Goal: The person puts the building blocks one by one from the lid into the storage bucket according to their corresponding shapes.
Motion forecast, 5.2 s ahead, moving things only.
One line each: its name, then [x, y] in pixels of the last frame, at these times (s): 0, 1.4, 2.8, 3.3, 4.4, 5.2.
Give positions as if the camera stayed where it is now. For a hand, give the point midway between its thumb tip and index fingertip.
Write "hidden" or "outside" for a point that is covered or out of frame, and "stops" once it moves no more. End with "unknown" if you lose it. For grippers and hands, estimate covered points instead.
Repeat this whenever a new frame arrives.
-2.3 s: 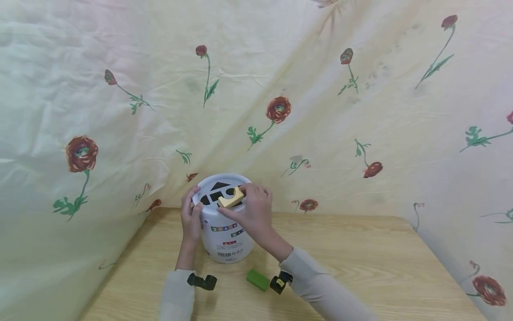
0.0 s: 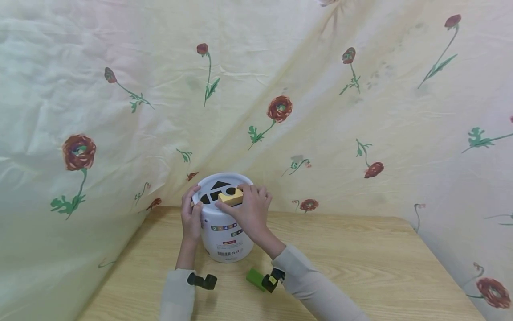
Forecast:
right hand: [235, 195] [235, 195] [263, 231] [263, 267] [257, 279] [257, 280]

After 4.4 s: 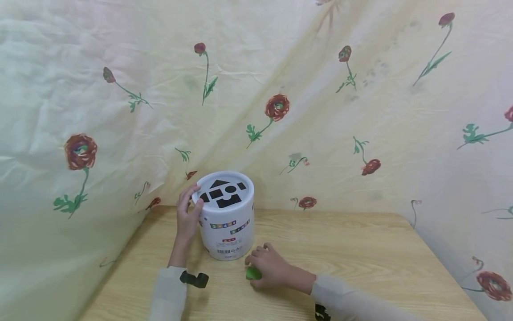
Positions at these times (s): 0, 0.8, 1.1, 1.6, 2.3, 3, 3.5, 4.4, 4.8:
green rectangular block: [255, 275] [253, 273] [255, 270] [257, 258] [261, 228] [255, 188] [251, 185] [244, 183] [243, 182]
right hand: [256, 275] [257, 276] [262, 272] [266, 257] [273, 228] [269, 192] [264, 188] [257, 181] [255, 180]

